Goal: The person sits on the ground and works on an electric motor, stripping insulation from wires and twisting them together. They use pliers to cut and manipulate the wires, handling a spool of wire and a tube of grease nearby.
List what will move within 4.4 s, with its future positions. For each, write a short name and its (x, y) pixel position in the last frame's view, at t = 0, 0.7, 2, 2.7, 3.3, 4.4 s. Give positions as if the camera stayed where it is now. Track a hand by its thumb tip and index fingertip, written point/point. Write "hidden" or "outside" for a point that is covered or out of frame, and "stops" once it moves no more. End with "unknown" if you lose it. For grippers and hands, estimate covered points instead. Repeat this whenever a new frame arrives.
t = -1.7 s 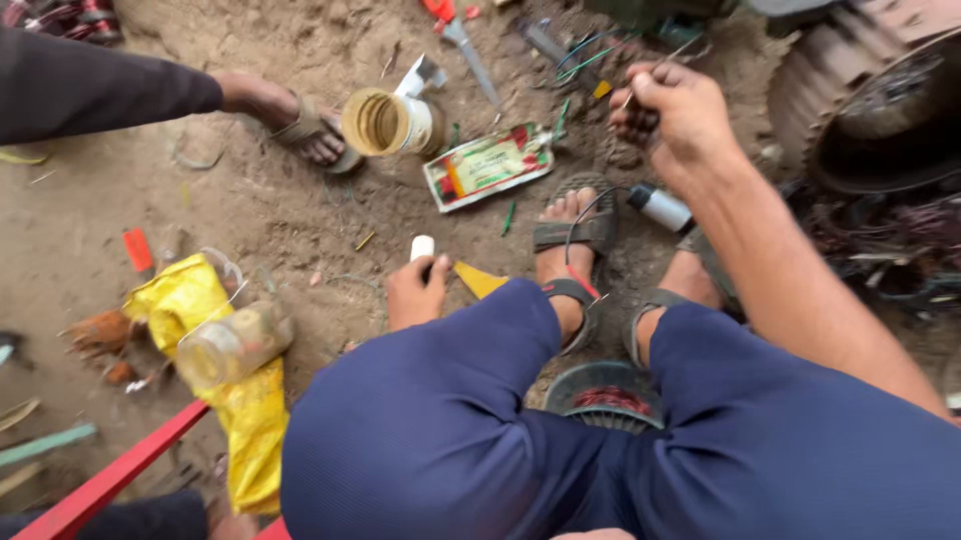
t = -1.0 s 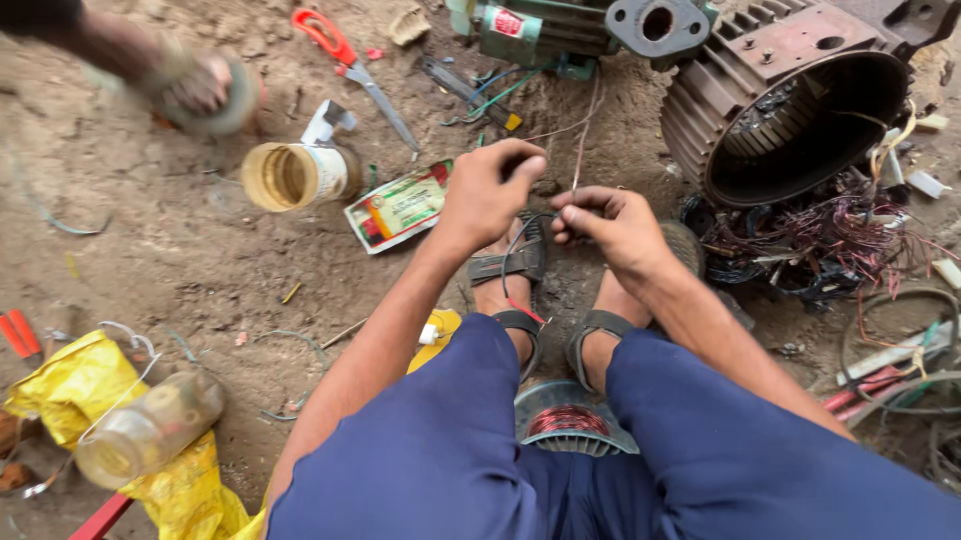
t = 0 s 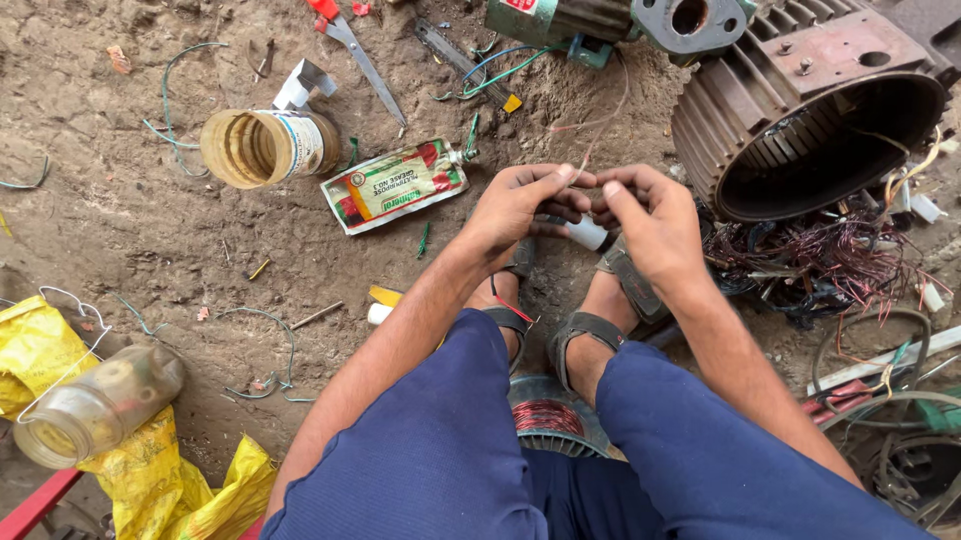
thin motor lead wires: (590, 153) (606, 129) (598, 128) (605, 144) stops
left hand: (564, 170)/(587, 184) (560, 122)/(573, 140) (590, 164)/(601, 165) (601, 184)/(603, 185) (591, 193)/(592, 189) (595, 200)/(593, 186)
right hand: (609, 185)/(596, 182) (607, 156)/(599, 166) (601, 209)/(594, 210) (612, 205)/(600, 215) (614, 210)/(602, 217) (606, 203)/(602, 214)

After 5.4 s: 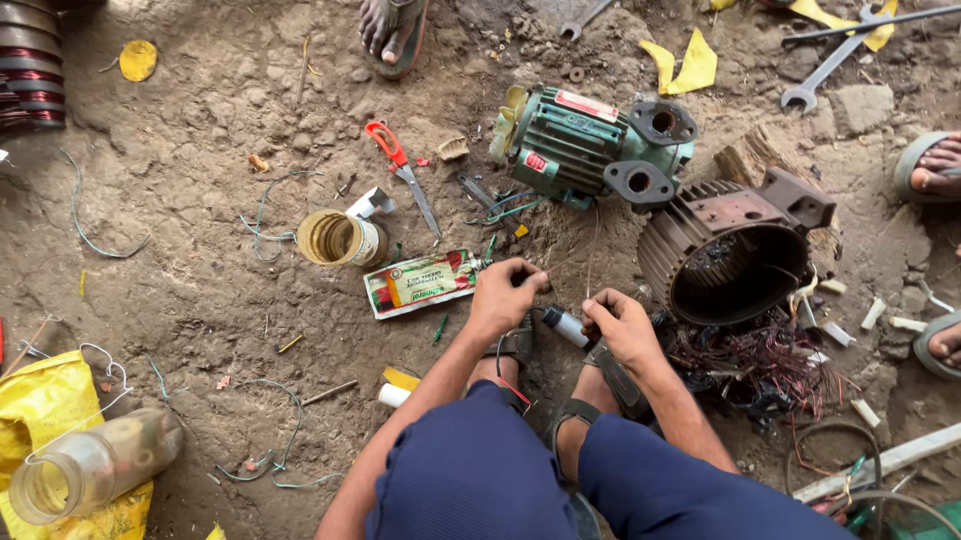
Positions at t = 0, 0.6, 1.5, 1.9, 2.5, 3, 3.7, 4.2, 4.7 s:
white cylindrical capacitor with leads: (566, 326) (566, 326) (567, 326) (570, 348) (559, 347) (560, 347) (562, 343) (566, 345) (552, 344)
thin motor lead wires: (587, 273) (561, 242) (595, 238) (595, 238) (595, 238) (595, 238) (588, 232) hidden hidden
left hand: (544, 273)/(540, 275) (543, 254)/(538, 245) (567, 257)/(568, 248) (573, 271)/(578, 258) (569, 283)/(572, 270) (553, 280)/(560, 263) (557, 271)/(557, 253) (548, 271)/(549, 247) (574, 249)/(575, 240)
right hand: (585, 304)/(584, 313) (540, 332)/(532, 323) (552, 319)/(556, 307) (584, 280)/(580, 281) (592, 288)/(585, 290) (590, 285)/(584, 279) (568, 270)/(568, 263) (586, 266)/(590, 254) (587, 256)/(591, 252)

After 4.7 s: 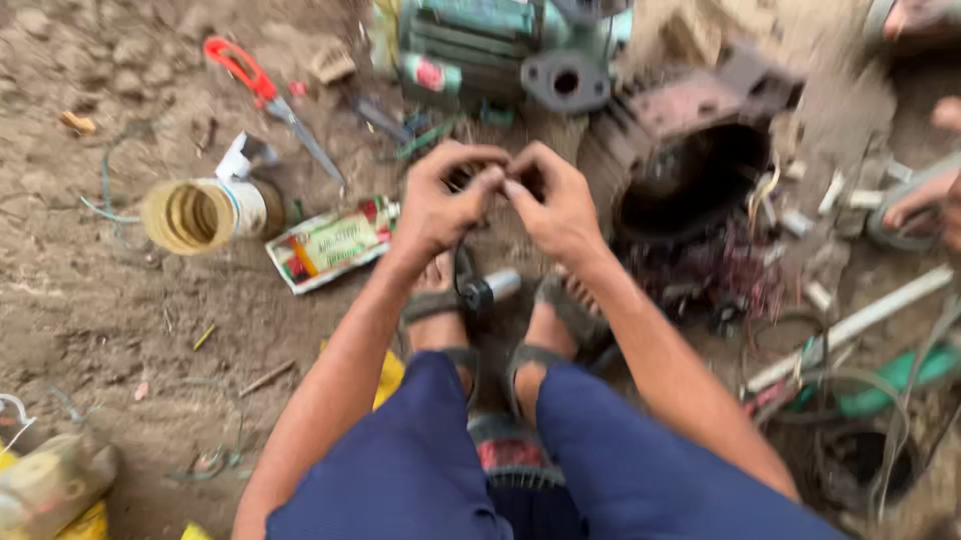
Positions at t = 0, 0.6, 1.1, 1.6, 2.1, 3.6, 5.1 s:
white cylindrical capacitor with leads: (491, 288) (476, 273) (466, 276) (462, 276) (461, 277) (462, 280) (467, 283)
thin motor lead wires: hidden (527, 181) (525, 181) (528, 180) (524, 181) (511, 196) (517, 200)
left hand: (495, 182)/(495, 170) (519, 184)/(527, 171) (519, 186)/(525, 175) (516, 186)/(525, 178) (520, 193)/(521, 184) (503, 205)/(503, 198) (496, 213)/(500, 200)
right hand: (513, 187)/(517, 181) (548, 181)/(547, 173) (541, 178)/(539, 168) (537, 176)/(536, 167) (536, 176)/(530, 169) (530, 206)/(523, 182) (544, 195)/(536, 204)

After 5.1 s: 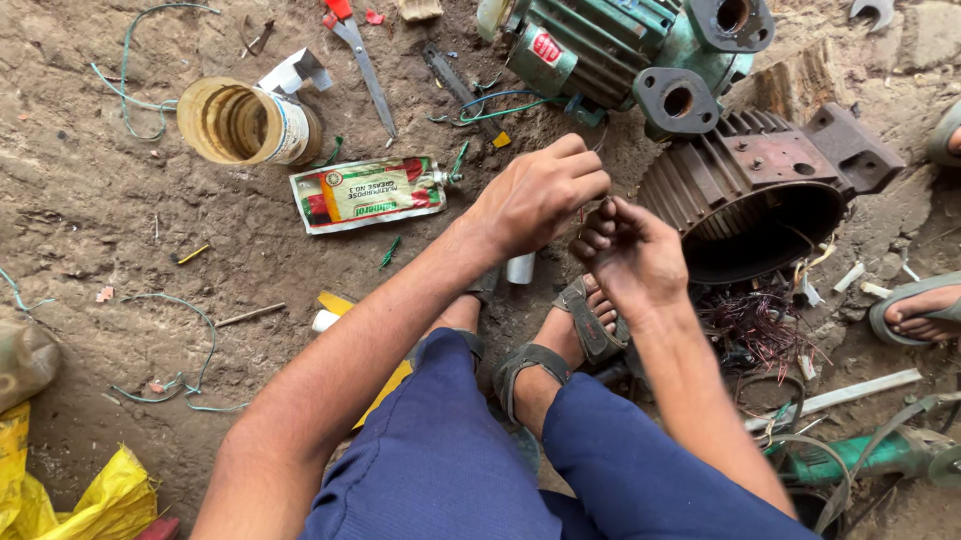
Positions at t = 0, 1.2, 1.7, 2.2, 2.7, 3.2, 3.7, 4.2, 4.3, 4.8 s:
left hand: (579, 202)/(593, 190) (580, 201)/(584, 194) (577, 200)/(583, 191) (574, 203)/(595, 185) (571, 201)/(591, 187) (571, 199)/(588, 188) (579, 200)/(585, 190) (576, 203)/(590, 188) (571, 204)/(594, 188) (604, 206)/(615, 186)
right hand: (627, 196)/(618, 203) (625, 199)/(612, 203) (604, 203)/(616, 195) (627, 199)/(615, 201) (611, 199)/(621, 192) (626, 207)/(629, 189) (604, 217)/(615, 189) (616, 197)/(617, 202) (617, 195)/(615, 205) (647, 194)/(626, 204)

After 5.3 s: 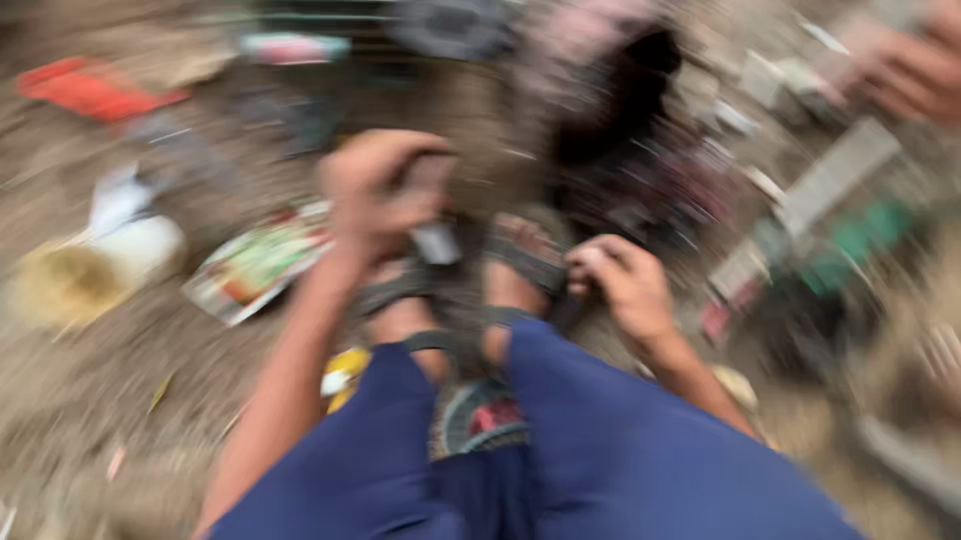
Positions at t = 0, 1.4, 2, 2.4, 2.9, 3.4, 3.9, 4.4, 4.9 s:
white cylindrical capacitor with leads: (434, 240) (452, 208) (438, 231) (415, 246) (408, 251) stops
thin motor lead wires: hidden (429, 114) (442, 137) (428, 136) (424, 150) (426, 154) (424, 158) stops
red-handled pliers: (716, 318) (655, 319) (651, 319) (576, 227) (468, 190) (462, 193) (459, 194) (454, 205) (466, 197)
left hand: (441, 171)/(440, 142) (425, 140)/(425, 129) (435, 156)/(437, 148) (431, 158)/(432, 151) (421, 164)/(422, 160) (425, 165)/(421, 164) (424, 171)/(421, 170) (425, 179)/(423, 174) (419, 173)/(418, 169)
right hand: (590, 253)/(576, 261) (642, 332)/(637, 324) (627, 332)/(651, 310) (582, 262)/(582, 225) (502, 231)/(491, 188) (497, 237)/(488, 193) (494, 237)/(489, 193) (478, 253)/(484, 230) (484, 249)/(480, 243)

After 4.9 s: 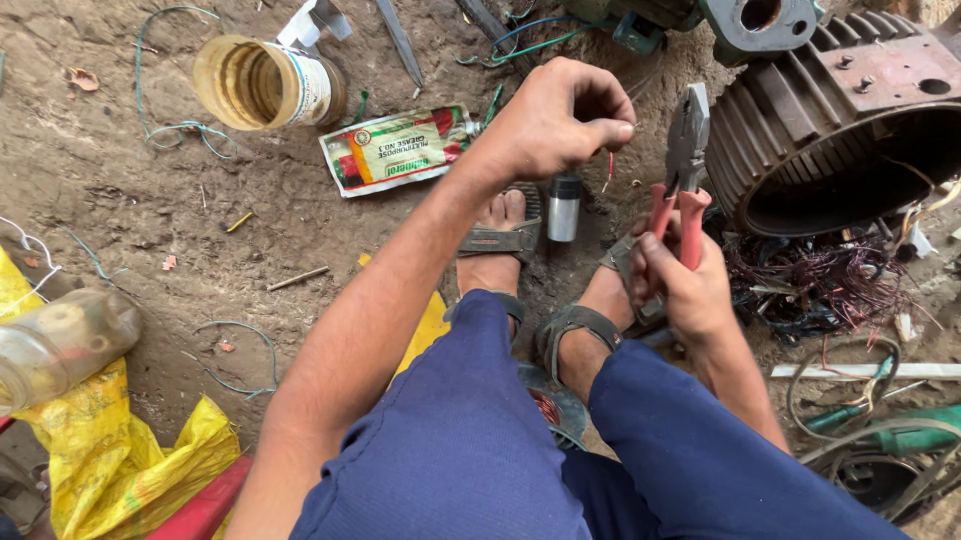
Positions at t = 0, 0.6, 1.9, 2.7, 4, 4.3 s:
white cylindrical capacitor with leads: (563, 210) (577, 211) (571, 217) (571, 220) (560, 228) (557, 230)
thin motor lead wires: (635, 126) hidden hidden (660, 160) (672, 170) (664, 177)
red-handled pliers: (683, 183) (721, 228) (726, 263) (752, 218) (766, 265) (761, 232)
left hand: (627, 133)/(625, 128) (624, 147)/(632, 141) (651, 161)/(658, 147) (647, 159)/(657, 146) (644, 180)/(656, 162) (637, 178)/(643, 169)
right hand: (643, 240)/(639, 232) (724, 261)/(740, 206) (737, 319)/(724, 263) (782, 276)/(767, 218) (777, 322)/(781, 257) (796, 291)/(778, 236)

